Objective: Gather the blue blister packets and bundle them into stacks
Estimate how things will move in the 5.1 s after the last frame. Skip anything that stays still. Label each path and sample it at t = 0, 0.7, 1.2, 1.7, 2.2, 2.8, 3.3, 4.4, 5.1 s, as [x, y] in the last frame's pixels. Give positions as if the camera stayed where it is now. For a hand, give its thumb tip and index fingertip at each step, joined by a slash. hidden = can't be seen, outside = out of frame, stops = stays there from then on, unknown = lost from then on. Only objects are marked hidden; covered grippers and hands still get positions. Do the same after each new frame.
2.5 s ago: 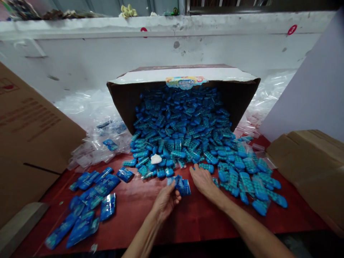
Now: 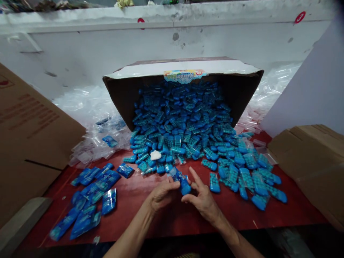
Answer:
blue blister packet: [184, 185] [176, 185] [122, 191] stops
blue blister packet: [210, 164] [210, 164] [210, 164] [210, 164] [210, 164] [210, 164] [210, 164] [201, 165] [195, 163]
blue printed plastic sleeve: hidden hidden [180, 182] [180, 182] [179, 180] [174, 178] [185, 177] [179, 181] [180, 177]
left hand: [183, 184]/[186, 181] [176, 188]/[180, 183] [144, 180]/[151, 176] [174, 179]/[175, 175] [175, 185]/[175, 177] [175, 181]/[170, 172] [186, 176]/[185, 176] [172, 177]/[172, 183] [180, 176]/[179, 180]
right hand: [184, 198]/[189, 168] [181, 200]/[178, 177] [181, 165]/[185, 162] [181, 165]/[183, 164] [187, 179]/[186, 181] [186, 177]/[183, 177] [189, 174]/[190, 180] [200, 169]/[201, 161] [184, 174]/[182, 165]

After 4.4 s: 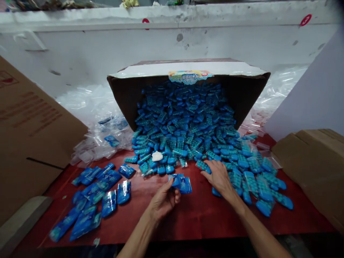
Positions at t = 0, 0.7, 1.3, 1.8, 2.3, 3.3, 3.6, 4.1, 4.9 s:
blue blister packet: [204, 167] [197, 165] [195, 167] [198, 173] [194, 186] [186, 186] stops
left hand: [175, 179]/[175, 185] [183, 178]/[181, 183] [179, 177]/[180, 184] [173, 176]/[175, 184] [176, 178]/[177, 189] [176, 176]/[178, 178] [175, 177]/[178, 178] [179, 178]/[180, 177] [180, 180]/[182, 178]
right hand: [203, 171]/[203, 163] [186, 176]/[184, 167] [193, 172]/[191, 164] [200, 180]/[195, 170] [201, 192]/[194, 183] [189, 193]/[184, 187] [188, 191]/[186, 187] [189, 191]/[190, 185] [189, 189]/[189, 184]

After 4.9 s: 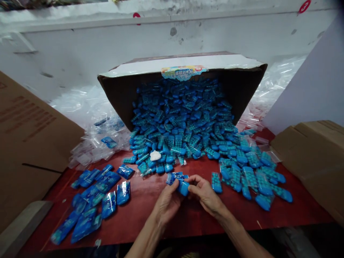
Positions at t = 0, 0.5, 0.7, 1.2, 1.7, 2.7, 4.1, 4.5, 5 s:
blue blister packet: [182, 186] [181, 184] [182, 183] [182, 184] [181, 184] [110, 183] stops
small white lump: [155, 156] [155, 156] [155, 156] [155, 156] [155, 156] [155, 156] [162, 152] [164, 155] [166, 155]
left hand: [178, 179]/[181, 177] [183, 185]/[187, 177] [183, 185]/[188, 178] [184, 181]/[188, 181] [182, 187]/[187, 184] [174, 185]/[171, 179] [133, 160]/[136, 152] [143, 160]/[145, 152] [160, 179]/[162, 173]
right hand: [188, 187]/[187, 182] [187, 196]/[188, 165] [186, 195]/[189, 165] [186, 191]/[189, 171] [187, 192]/[187, 174] [185, 180]/[184, 182] [167, 156]/[164, 157] [167, 158]/[166, 159] [185, 181]/[184, 180]

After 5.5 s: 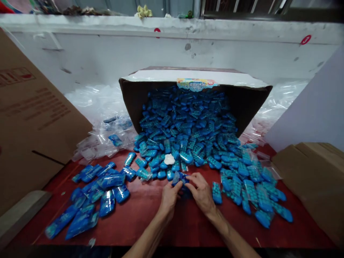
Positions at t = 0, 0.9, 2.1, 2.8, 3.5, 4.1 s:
blue blister packet: [217, 193] [217, 193] [217, 193] [217, 193] [209, 188] [198, 192]
blue printed plastic sleeve: [180, 180] [179, 182] [183, 185] [187, 184] [187, 187] [184, 188]
left hand: [183, 182]/[182, 184] [179, 181]/[180, 184] [182, 181]/[181, 183] [189, 185]/[189, 186] [183, 184]/[182, 193] [181, 184]/[182, 192]
right hand: [188, 182]/[186, 175] [186, 178]/[184, 175] [194, 184]/[190, 175] [191, 184]/[192, 191] [209, 196]/[209, 185] [204, 194]/[201, 187]

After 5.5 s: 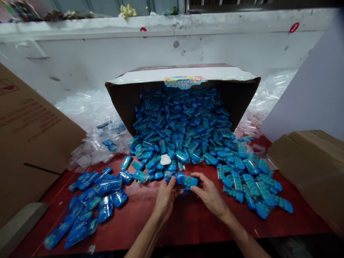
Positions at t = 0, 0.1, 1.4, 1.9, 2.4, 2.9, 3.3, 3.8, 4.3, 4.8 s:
blue blister packet: [189, 181] [186, 181] [179, 187] [178, 186] [176, 186] hidden hidden hidden hidden hidden
blue printed plastic sleeve: [176, 178] [175, 176] [176, 183] [176, 182] [174, 185] hidden hidden hidden hidden hidden
blue printed plastic sleeve: hidden hidden hidden hidden hidden [176, 188] [178, 183] [177, 180] [177, 180] [178, 184]
left hand: [177, 178]/[178, 177] [177, 174]/[178, 175] [178, 183]/[183, 181] [179, 180]/[183, 179] [180, 186]/[184, 183] [118, 184]/[126, 179] [169, 184]/[167, 182] [174, 176]/[176, 177] [175, 173]/[175, 179] [169, 176]/[169, 183]
right hand: [192, 188]/[189, 176] [189, 187]/[185, 177] [183, 195]/[180, 167] [183, 192]/[182, 171] [183, 193]/[181, 179] [181, 183]/[179, 181] [182, 178]/[181, 179] [178, 172]/[179, 178] [181, 171]/[182, 180] [182, 162]/[182, 158]

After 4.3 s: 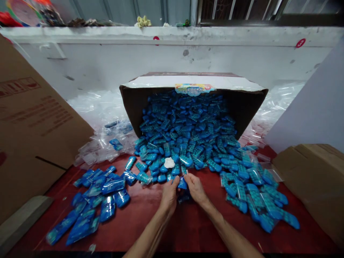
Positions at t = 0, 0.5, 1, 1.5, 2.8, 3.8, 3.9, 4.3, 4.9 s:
blue blister packet: hidden [191, 163] [191, 182] [188, 187] [186, 189] [186, 188] [180, 185] [99, 169] [99, 169]
left hand: [180, 176]/[180, 183] [174, 179]/[173, 186] [174, 178]/[176, 184] [175, 178]/[176, 185] [183, 184]/[185, 182] [185, 186]/[189, 185] [179, 183]/[182, 184] [141, 175]/[147, 172] [176, 183]/[174, 182]
right hand: [186, 174]/[186, 184] [186, 165]/[187, 161] [192, 190]/[188, 178] [191, 194]/[186, 181] [191, 197]/[186, 175] [192, 194]/[189, 178] [191, 192]/[188, 179] [188, 187]/[186, 185] [186, 182]/[185, 184]

